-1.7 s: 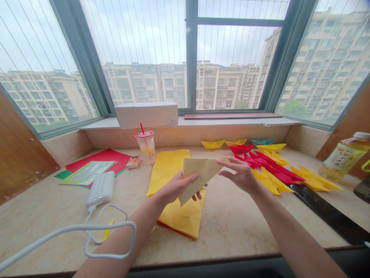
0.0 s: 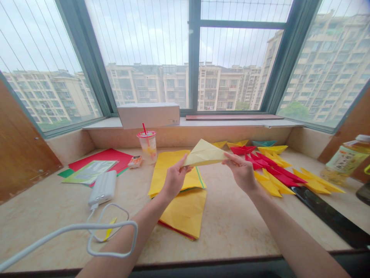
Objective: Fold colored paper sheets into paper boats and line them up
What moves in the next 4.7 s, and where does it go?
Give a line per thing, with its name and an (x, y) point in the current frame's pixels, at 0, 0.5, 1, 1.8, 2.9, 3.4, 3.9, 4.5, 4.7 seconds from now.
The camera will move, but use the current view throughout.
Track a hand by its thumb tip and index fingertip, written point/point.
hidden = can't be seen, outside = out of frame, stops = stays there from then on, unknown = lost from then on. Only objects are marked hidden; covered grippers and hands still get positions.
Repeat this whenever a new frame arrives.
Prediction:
pale yellow origami paper boat: (204, 154) (203, 153) (202, 152) (204, 154) (200, 153) (204, 157) (200, 160) (201, 170) (201, 171)
left hand: (189, 165)/(189, 155) (182, 158)/(183, 152) (183, 159)/(182, 160) (185, 165)/(188, 161) (203, 170)/(204, 165) (200, 168)/(203, 164) (201, 171)/(204, 182) (210, 187)/(208, 197) (209, 186)/(207, 203)
right hand: (224, 161)/(223, 154) (224, 162)/(222, 156) (222, 164)/(220, 158) (226, 160)/(223, 154) (210, 180)/(199, 165) (219, 163)/(214, 157) (215, 166)/(210, 175) (216, 167)/(213, 181) (214, 166)/(210, 180)

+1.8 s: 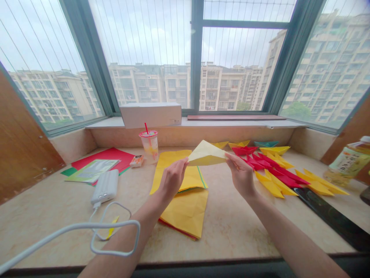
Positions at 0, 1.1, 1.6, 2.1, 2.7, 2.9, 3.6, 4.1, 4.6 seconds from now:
pale yellow origami paper boat: (206, 154) (202, 152) (206, 157) (202, 160) (203, 170) (203, 171) (199, 162) (205, 166) (206, 172)
left hand: (187, 165)/(190, 161) (205, 170)/(206, 165) (202, 168)/(205, 164) (203, 171)/(206, 182) (212, 187)/(210, 197) (211, 186)/(209, 203) (198, 168)/(208, 177) (200, 171)/(201, 168) (198, 167)/(190, 154)
right hand: (228, 160)/(225, 154) (212, 180)/(201, 165) (221, 163)/(216, 157) (217, 166)/(212, 175) (218, 167)/(215, 181) (216, 167)/(212, 180) (213, 176)/(207, 166) (219, 168)/(213, 166) (219, 164)/(217, 159)

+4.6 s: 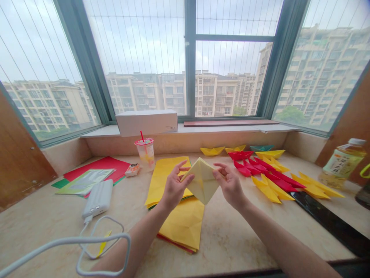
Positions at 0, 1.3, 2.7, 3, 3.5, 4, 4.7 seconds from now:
left hand: (194, 175)/(186, 161) (195, 174)/(192, 171) (206, 183)/(207, 194) (204, 182)/(204, 192) (202, 182)/(196, 179) (200, 178)/(200, 182) (198, 181)/(199, 182)
right hand: (214, 171)/(213, 166) (208, 178)/(201, 177) (207, 178)/(211, 184) (206, 179)/(207, 188) (204, 183)/(214, 192) (213, 181)/(205, 199) (208, 180)/(204, 186)

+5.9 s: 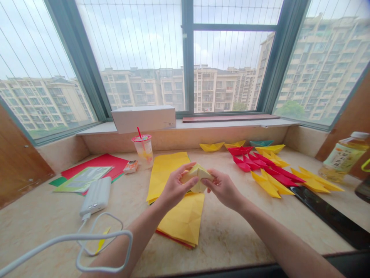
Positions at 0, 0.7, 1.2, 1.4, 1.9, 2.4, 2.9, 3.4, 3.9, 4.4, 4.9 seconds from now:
pale yellow origami paper boat: (198, 178) (200, 176) (202, 183) (202, 185) (205, 186) (209, 186) (215, 180) (211, 187) (211, 194) (210, 198) (212, 204)
left hand: (198, 178)/(197, 165) (202, 187)/(202, 172) (201, 179)/(199, 174) (205, 184)/(203, 177) (203, 183)/(201, 178) (204, 182)/(202, 177) (207, 188)/(204, 191) (202, 178)/(203, 173) (207, 180)/(215, 189) (211, 190)/(214, 193) (213, 196)/(204, 208)
right hand: (202, 181)/(200, 179) (209, 178)/(203, 172) (213, 177)/(204, 172) (202, 183)/(199, 176) (205, 177)/(202, 176) (207, 175)/(204, 175) (226, 162)/(222, 161) (223, 166)/(218, 167) stops

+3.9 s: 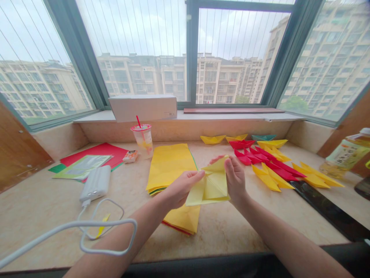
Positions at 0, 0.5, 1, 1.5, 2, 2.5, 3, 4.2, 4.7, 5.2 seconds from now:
pale yellow origami paper boat: (211, 185) (209, 189) (212, 195) (215, 176) (205, 173) (203, 173) (204, 168) (213, 177) (205, 160) (203, 162)
left hand: (207, 172)/(215, 181) (211, 181)/(214, 185) (213, 187)/(204, 199) (219, 187)/(217, 188) (208, 173)/(212, 178) (209, 176)/(209, 183) (213, 187)/(212, 192) (211, 200)/(205, 209) (206, 174)/(209, 171) (200, 169)/(201, 168)
right hand: (226, 160)/(219, 161) (224, 160)/(218, 163) (224, 158)/(220, 162) (225, 154)/(221, 154) (208, 165)/(206, 170) (208, 167)/(204, 174) (205, 169)/(200, 176) (229, 153)/(218, 161) (214, 158)/(214, 146) (207, 166)/(207, 154)

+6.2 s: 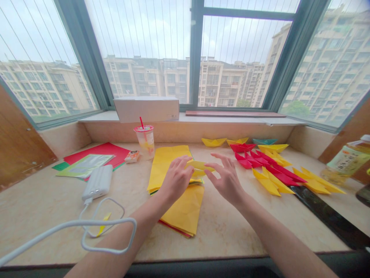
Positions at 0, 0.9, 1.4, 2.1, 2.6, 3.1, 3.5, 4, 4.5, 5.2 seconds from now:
pale yellow origami paper boat: (199, 168) (203, 159) (211, 149) (214, 148) stops
left hand: (192, 171)/(193, 173) (185, 167)/(192, 163) (190, 173)/(194, 173) (191, 174)/(194, 174) (188, 171)/(192, 173) (196, 178)/(193, 175) (194, 180)/(193, 176) (193, 179)/(191, 178) (192, 172)/(189, 179) (193, 173)/(189, 181)
right hand: (208, 171)/(205, 166) (213, 156)/(212, 158) (214, 147)/(215, 145) (218, 146)/(218, 142) (212, 156)/(208, 156) (206, 176)/(202, 177) (209, 176)/(204, 175) (206, 182)/(202, 182) (203, 191)/(204, 193) (205, 198)/(198, 191)

